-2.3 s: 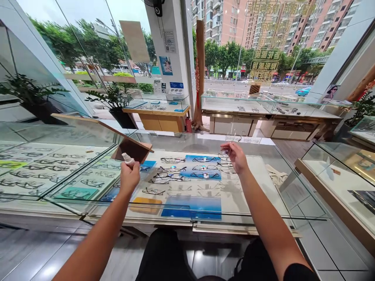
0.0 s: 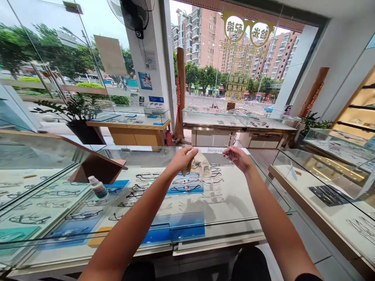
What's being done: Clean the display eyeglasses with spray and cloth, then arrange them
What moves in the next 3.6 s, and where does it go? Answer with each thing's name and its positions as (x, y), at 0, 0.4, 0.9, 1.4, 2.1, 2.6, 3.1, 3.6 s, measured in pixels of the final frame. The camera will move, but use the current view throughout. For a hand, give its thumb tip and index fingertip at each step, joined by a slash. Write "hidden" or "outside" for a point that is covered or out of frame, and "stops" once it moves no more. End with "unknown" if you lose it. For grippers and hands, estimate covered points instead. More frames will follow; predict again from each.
thin-framed eyeglasses: (229, 155) (203, 159) (200, 168) (197, 172) (195, 175) stops
beige cleaning cloth: (200, 164) (188, 162) (191, 160) (193, 163) stops
left hand: (199, 149)/(196, 157) (184, 151)/(185, 155) (186, 157)/(189, 153) (191, 161)/(191, 155) (188, 157)/(192, 166) stops
right hand: (230, 148)/(227, 152) (206, 154)/(203, 159) (201, 162)/(197, 167) (195, 166)/(193, 171) (191, 169)/(189, 177) stops

